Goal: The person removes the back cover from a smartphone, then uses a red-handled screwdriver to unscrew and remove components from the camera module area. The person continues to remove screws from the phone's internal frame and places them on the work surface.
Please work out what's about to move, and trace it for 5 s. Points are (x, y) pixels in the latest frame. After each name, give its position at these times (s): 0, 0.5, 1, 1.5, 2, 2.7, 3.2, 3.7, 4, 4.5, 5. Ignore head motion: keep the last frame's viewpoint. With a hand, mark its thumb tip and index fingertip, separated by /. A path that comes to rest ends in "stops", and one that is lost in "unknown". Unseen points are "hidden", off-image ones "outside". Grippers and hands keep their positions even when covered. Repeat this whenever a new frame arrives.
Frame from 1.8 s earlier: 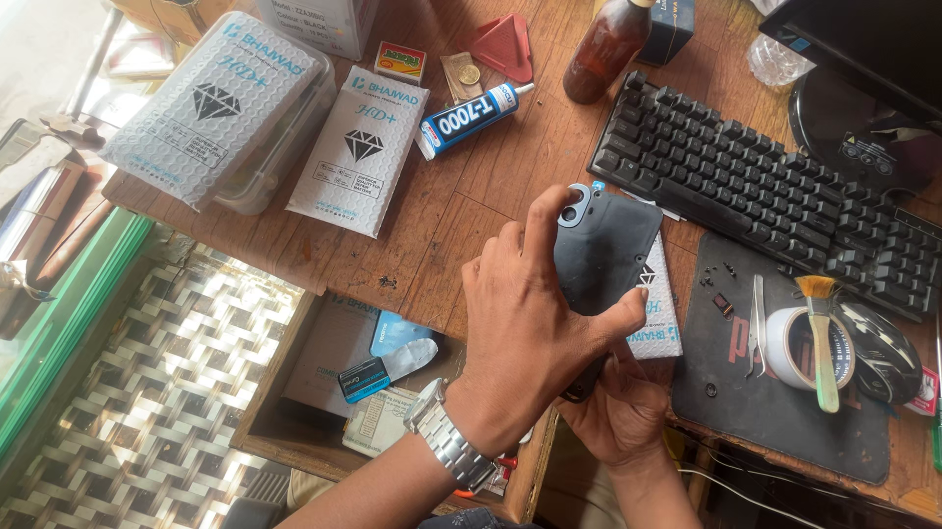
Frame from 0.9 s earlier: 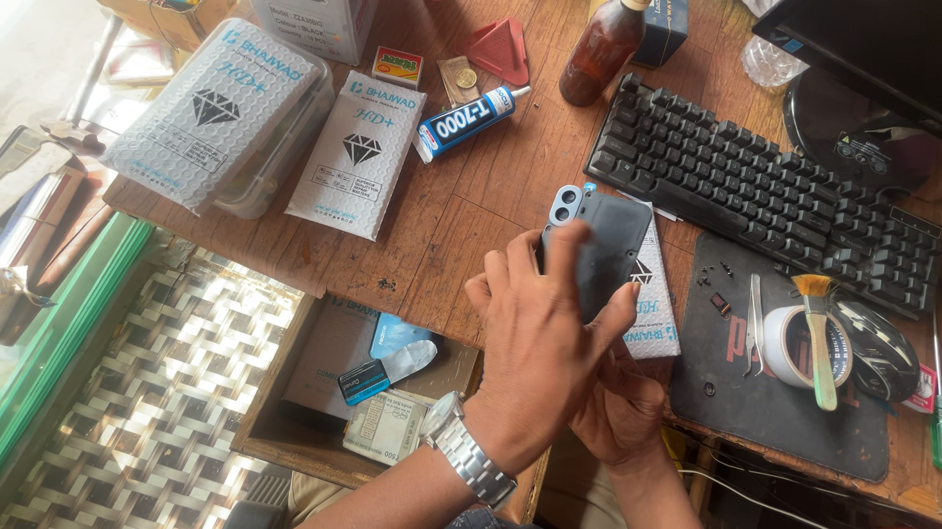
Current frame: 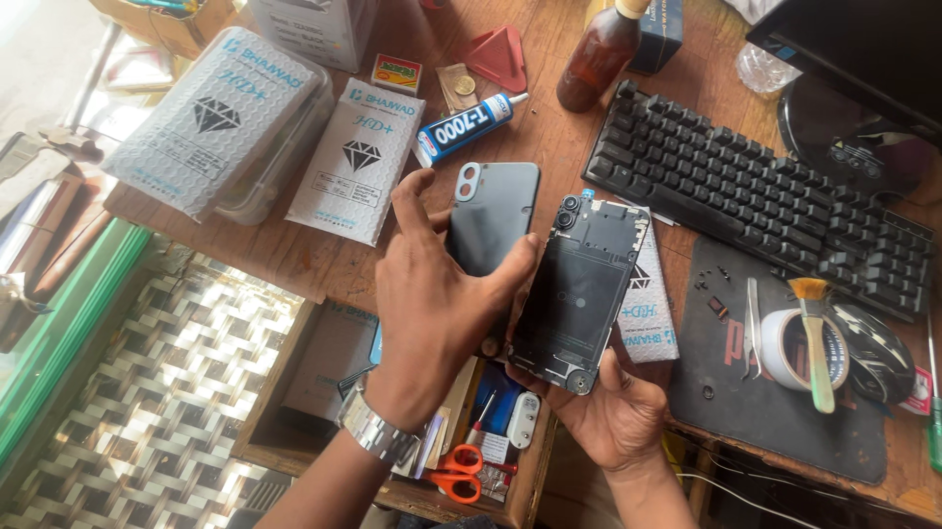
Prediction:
smartphone body: (578, 294) (576, 296) (573, 294) (573, 293) (580, 347) (581, 308) (582, 303) (581, 288) (581, 285) (578, 288) (574, 290)
dark phone back cover: (487, 242) (468, 246) (479, 247) (498, 248) (575, 275) (578, 285) (581, 284) (523, 239) (472, 215) (434, 209) (448, 232)
left hand: (531, 241)/(424, 171) (510, 254)/(428, 189) (518, 261)/(442, 195) (546, 253)/(452, 180) (626, 273)/(511, 175) (633, 285)/(514, 155) (634, 275)/(523, 144) (553, 217)/(453, 125) (480, 186)/(422, 134) (430, 175)/(441, 190) (427, 215)/(412, 173)
right hand: (610, 358)/(556, 294) (612, 353)/(553, 294) (610, 346)/(557, 300) (613, 343)/(551, 298) (618, 338)/(575, 298) (619, 337)/(570, 306) (620, 335)/(571, 295) (628, 336)/(565, 292) (626, 331)/(568, 290) (623, 337)/(560, 281) (629, 329)/(559, 283)

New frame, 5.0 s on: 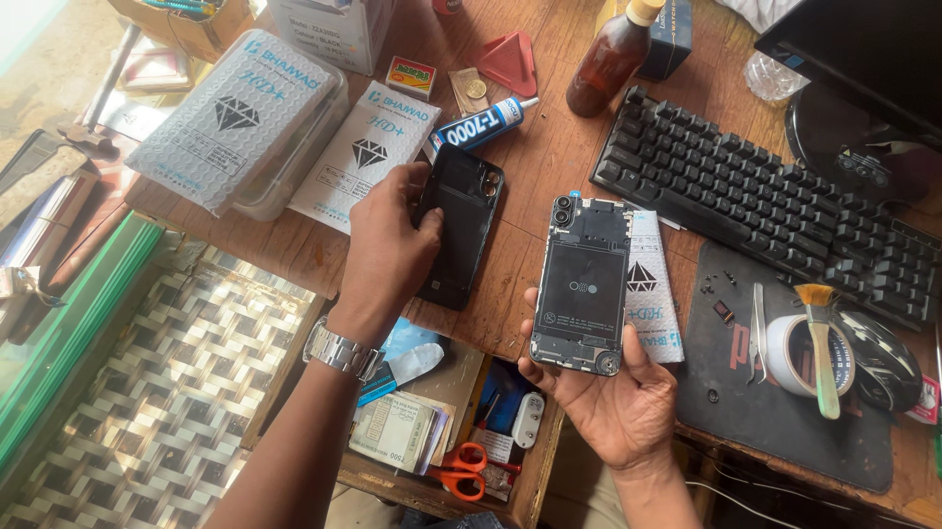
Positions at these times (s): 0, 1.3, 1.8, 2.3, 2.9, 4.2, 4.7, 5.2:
smartphone body: (583, 285) (556, 274) (543, 268) stops
dark phone back cover: (459, 226) (465, 242) stops
left hand: (439, 208)/(425, 167) (449, 229)/(428, 223) (455, 236)/(428, 228) (457, 239)/(429, 228) (451, 236)/(429, 229) (445, 233)/(438, 225) (427, 234)/(436, 228) (428, 231)/(428, 224)
right hand: (636, 324)/(568, 279) (594, 313)/(572, 272) (574, 306)/(561, 277) (564, 305)/(570, 274) (560, 310)/(581, 275) (556, 309)/(573, 269) (556, 307)/(573, 269) (578, 322)/(600, 276)

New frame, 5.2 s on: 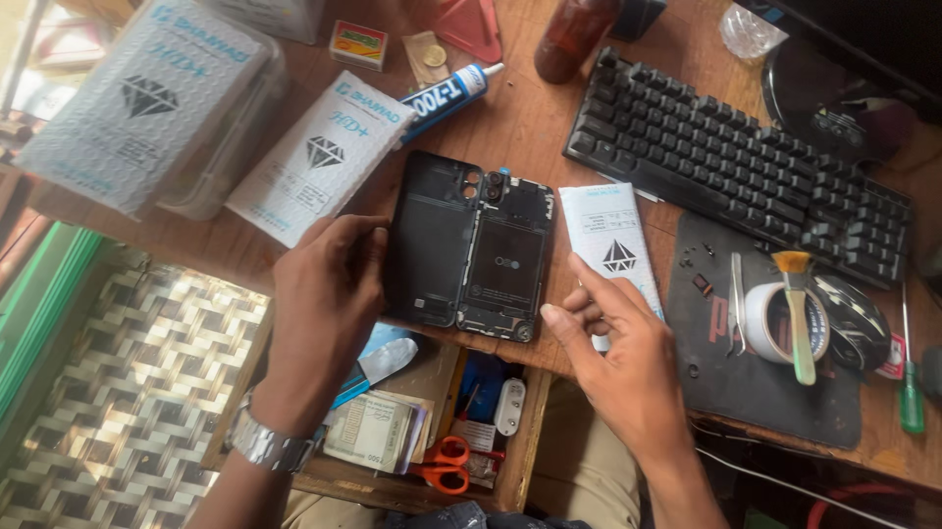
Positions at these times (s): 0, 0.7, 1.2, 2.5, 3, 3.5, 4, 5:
left hand: (381, 235)/(382, 225) (396, 241)/(391, 231) (402, 241)/(400, 229) (515, 303)/(507, 248) (524, 288)/(512, 240) stops
right hand: (553, 319)/(574, 266) (733, 263)/(734, 249) (705, 247)/(705, 236) (593, 191)/(598, 194) (529, 187)/(528, 182) (536, 191)/(523, 190) (523, 186)/(523, 184) (535, 210)/(528, 194)

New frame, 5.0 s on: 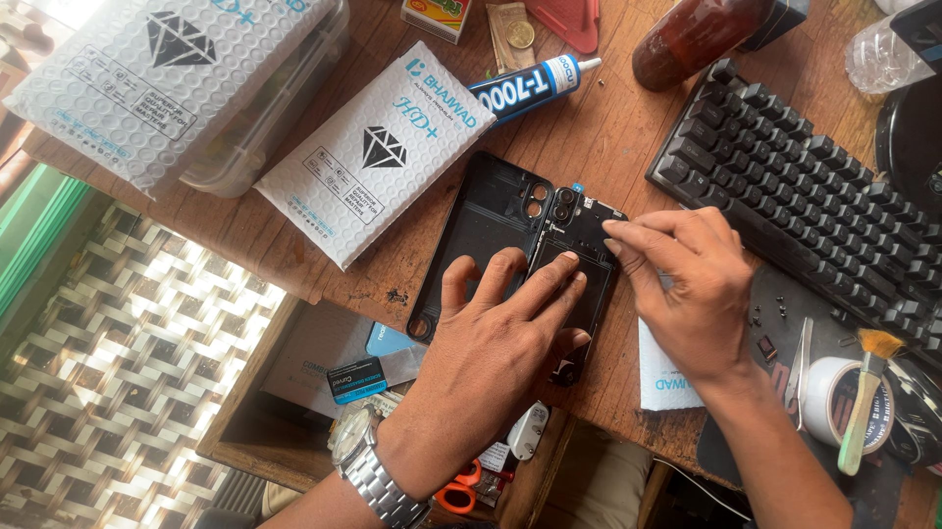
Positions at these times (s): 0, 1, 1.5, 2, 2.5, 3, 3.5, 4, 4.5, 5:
red-handled screwdriver: hidden hidden hidden hidden (548, 480) (768, 218) (686, 195) (673, 192) (672, 200) (682, 190)
right hand: (613, 244)/(611, 224) (648, 238)/(639, 210) (617, 347)/(621, 332) (498, 471)/(491, 454) (613, 506)/(582, 476) (704, 245)/(836, 154) (655, 210)/(719, 168) (647, 207)/(700, 159) (655, 221)/(686, 187) (649, 203)/(703, 186)

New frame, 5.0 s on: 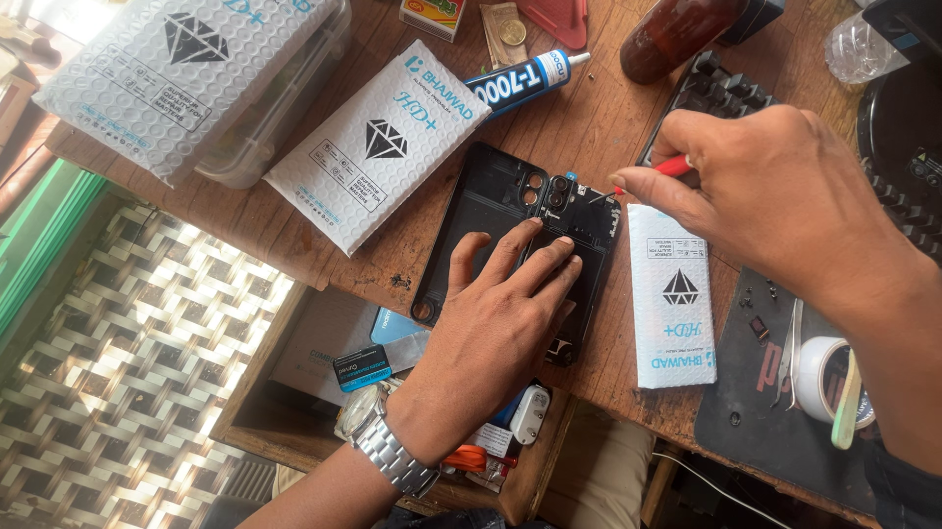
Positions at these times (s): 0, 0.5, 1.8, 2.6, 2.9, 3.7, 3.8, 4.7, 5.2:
red-handled screwdriver: (662, 172) (661, 177) (659, 174) (795, 199) (783, 325) (565, 391) (561, 380) (550, 353) (572, 356)
white Bhaiwad bubble envelope: (378, 147) (378, 147) (378, 147) (378, 147) (404, 146) (373, 196) (384, 210) (372, 179) (383, 172)
left hand: (566, 314)/(576, 268) (567, 311)/(576, 268) (564, 312)/(575, 266) (543, 317)/(550, 250) (422, 222)/(381, 132) (434, 283)/(325, 193) (439, 294)/(336, 191) (415, 252)/(333, 128) (422, 246)/(343, 125)
right hand: (632, 184)/(682, 168) (636, 189)/(681, 169) (641, 188)/(673, 171) (793, 194)/(809, 186) (764, 340)/(791, 323) (504, 379)/(609, 306) (501, 379)/(608, 297) (494, 346)/(604, 272) (526, 349)/(633, 297)

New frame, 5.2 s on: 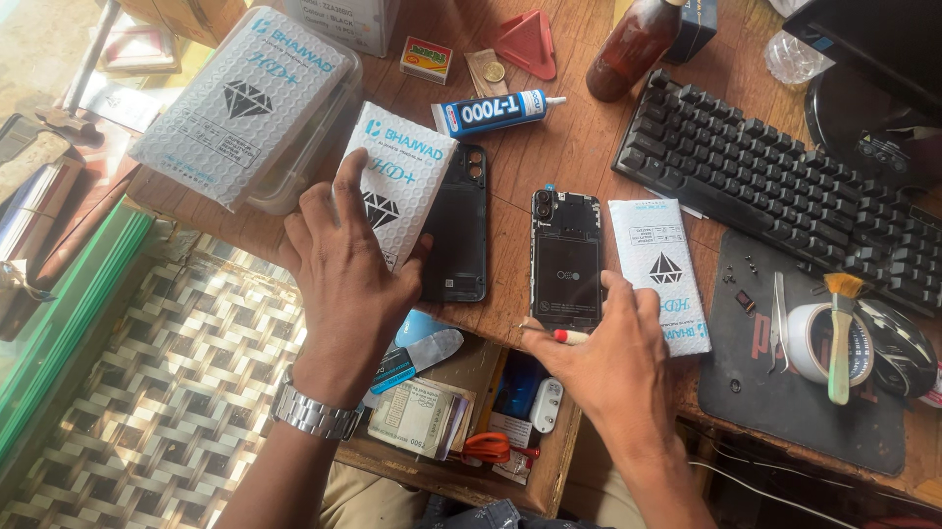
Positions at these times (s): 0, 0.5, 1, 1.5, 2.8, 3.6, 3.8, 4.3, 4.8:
smartphone body: (567, 264) (573, 256) (678, 256) (713, 263) (599, 275) (560, 280) (559, 278) (550, 275) (544, 272)
dark phone back cover: (456, 223) (456, 223) (456, 223) (456, 223) (456, 223) (456, 223) (456, 223) (456, 223) (484, 225)
red-handled screwdriver: (568, 336) (621, 313) (764, 341) (809, 333) (647, 353) (577, 352) (582, 359) (585, 364) (583, 356)
white Bhaiwad bubble envelope: (389, 191) (464, 258) (561, 281) (565, 283) (560, 276) (522, 250) stops
left hand: (426, 250)/(355, 152) (522, 318)/(464, 246) (547, 319)/(537, 241) (547, 305)/(546, 259) (539, 306)/(525, 283) (523, 287)/(514, 271) (537, 294)/(508, 259) (518, 266)/(502, 233) (455, 265)/(444, 206)
right hand: (526, 333)/(614, 279) (564, 320)/(594, 282) (717, 330)/(674, 311) (821, 336)/(681, 285) (586, 345)/(622, 294) (538, 353)/(605, 284) (522, 362)/(611, 288) (538, 360)/(593, 290) (530, 363)/(589, 275)

